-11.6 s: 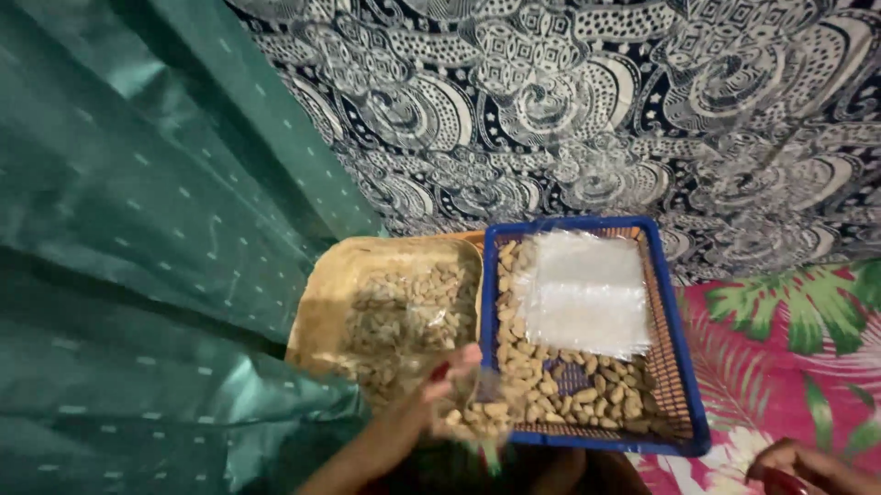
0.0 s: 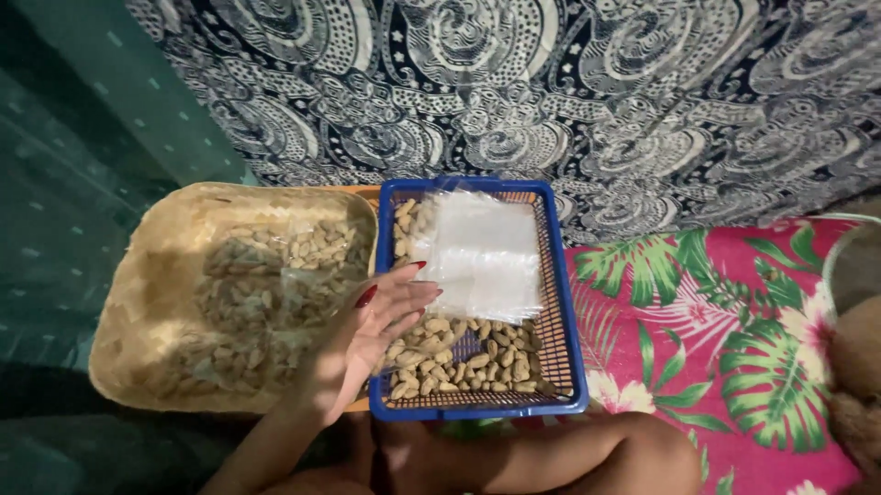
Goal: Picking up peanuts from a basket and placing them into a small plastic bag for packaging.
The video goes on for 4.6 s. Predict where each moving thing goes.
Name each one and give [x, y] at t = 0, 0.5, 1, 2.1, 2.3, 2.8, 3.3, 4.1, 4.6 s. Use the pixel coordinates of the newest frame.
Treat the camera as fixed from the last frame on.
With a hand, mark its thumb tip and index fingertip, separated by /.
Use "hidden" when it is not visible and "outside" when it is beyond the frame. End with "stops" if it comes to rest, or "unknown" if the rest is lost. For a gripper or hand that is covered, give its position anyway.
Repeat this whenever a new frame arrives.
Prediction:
small clear plastic bag with peanuts: [417, 344] [422, 345] [424, 346] [447, 345] [451, 346] [448, 345] [451, 355] [441, 356] [446, 350]
left hand: [368, 299]/[417, 271] [368, 301]/[422, 272] [370, 306]/[422, 272] [423, 319]/[455, 283] [433, 333]/[455, 286] [413, 322]/[450, 286] [425, 345]/[455, 300] [406, 337]/[434, 298] [424, 318]/[455, 280]

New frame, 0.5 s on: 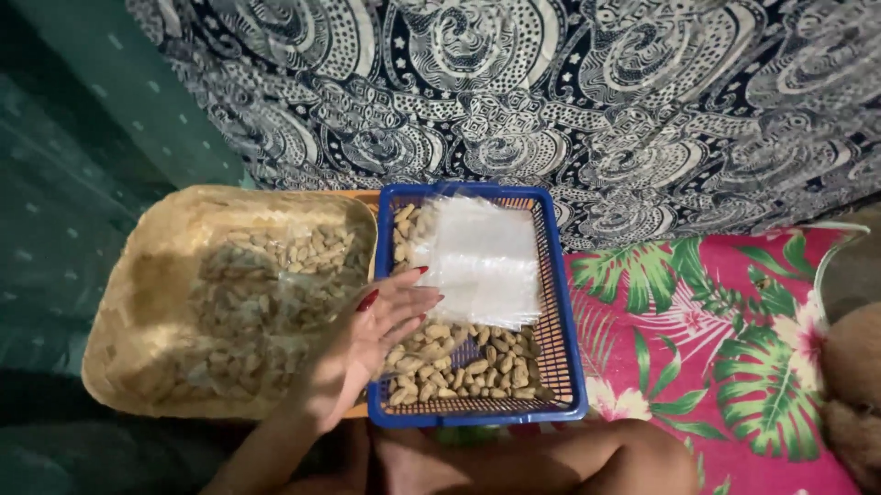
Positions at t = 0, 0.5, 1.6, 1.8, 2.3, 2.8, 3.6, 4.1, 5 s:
small clear plastic bag with peanuts: [418, 348] [421, 349] [443, 348] [447, 349] [444, 348] [447, 358] [437, 358] [442, 353] [439, 351]
left hand: [365, 304]/[419, 274] [367, 309]/[419, 274] [420, 321]/[451, 285] [429, 336]/[452, 288] [410, 324]/[447, 288] [421, 347]/[451, 302] [402, 340]/[430, 300] [420, 321]/[452, 282] [410, 328]/[436, 279]

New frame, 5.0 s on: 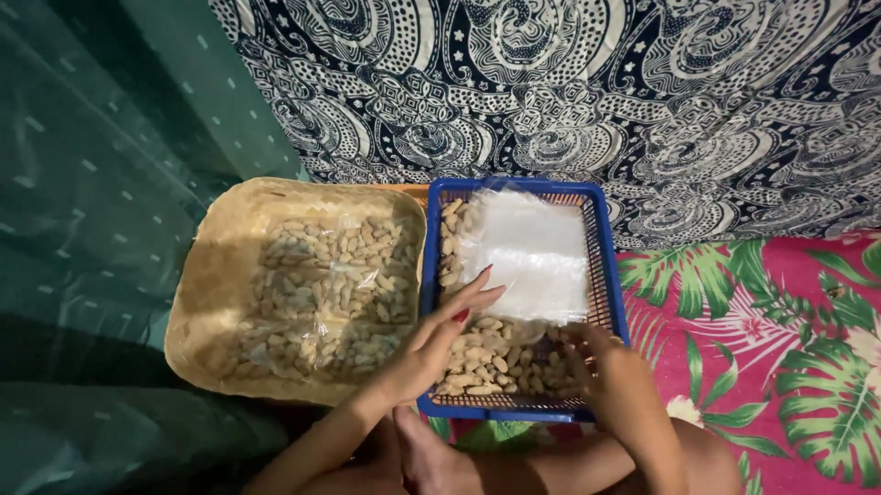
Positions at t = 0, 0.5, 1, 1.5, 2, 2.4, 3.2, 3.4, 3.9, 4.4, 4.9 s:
left hand: [462, 319]/[489, 272] [465, 321]/[487, 274] [468, 323]/[490, 275] [466, 318]/[489, 273] [451, 313]/[471, 263] [455, 311]/[476, 263] [447, 308]/[472, 264] [439, 306]/[463, 260] [437, 303]/[462, 259] [448, 310]/[475, 266] [459, 321]/[490, 281]
right hand: [571, 354]/[571, 336] [529, 366]/[545, 366] [590, 323]/[612, 344] [588, 323]/[583, 317] [521, 368]/[523, 353] [544, 325]/[555, 308] [543, 333]/[542, 317] [521, 363]/[519, 329] [544, 364]/[535, 338] [578, 316]/[597, 312] [567, 343]/[581, 331]

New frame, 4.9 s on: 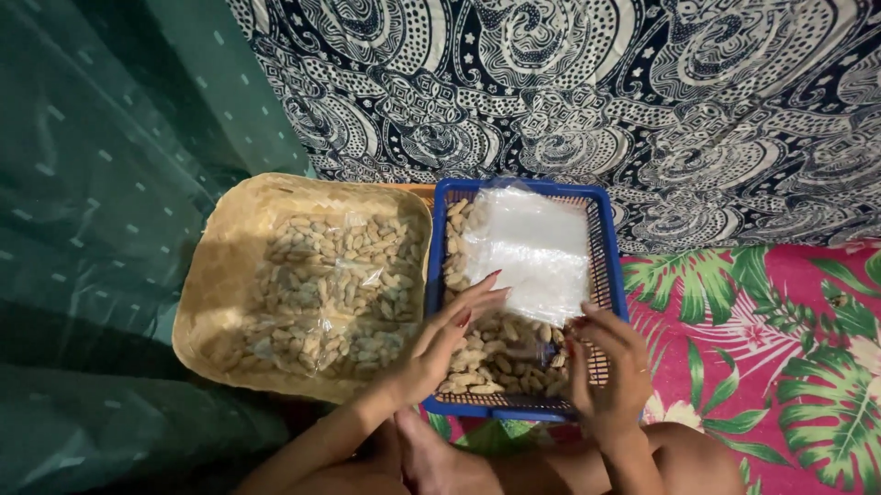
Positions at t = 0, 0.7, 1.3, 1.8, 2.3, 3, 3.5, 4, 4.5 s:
right hand: [573, 340]/[587, 328] [524, 370]/[538, 355] [537, 347]/[546, 337] [538, 338]/[538, 306] [517, 359]/[547, 362] [514, 375]/[539, 377] [533, 356]/[530, 337] [568, 323]/[576, 314] [565, 346]/[554, 314]

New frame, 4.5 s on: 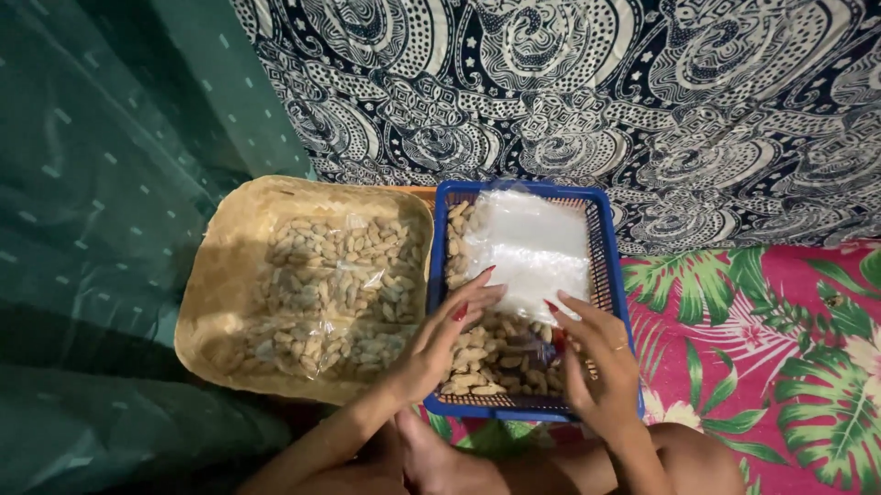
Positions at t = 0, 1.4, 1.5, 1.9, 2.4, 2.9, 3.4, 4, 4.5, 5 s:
small clear plastic bag with peanuts: [491, 338] [491, 339] [497, 341] [482, 332] [465, 313] [465, 313] [470, 317] [483, 331] [475, 321] [472, 320]
left hand: [465, 312]/[490, 272] [462, 314]/[495, 279] [469, 321]/[509, 299] [443, 298]/[473, 258] [411, 276]/[435, 240] [412, 279]/[439, 241] [418, 274]/[446, 244] [451, 294]/[484, 254] [417, 278]/[442, 240] [415, 279]/[442, 239]
right hand: [566, 348]/[556, 316] [580, 338]/[589, 346] [571, 345]/[569, 349] [564, 344]/[570, 301] [515, 371]/[504, 330] [523, 374]/[518, 326] [555, 304]/[550, 276] [536, 321]/[547, 320] [529, 337]/[537, 338] [521, 373]/[520, 353]

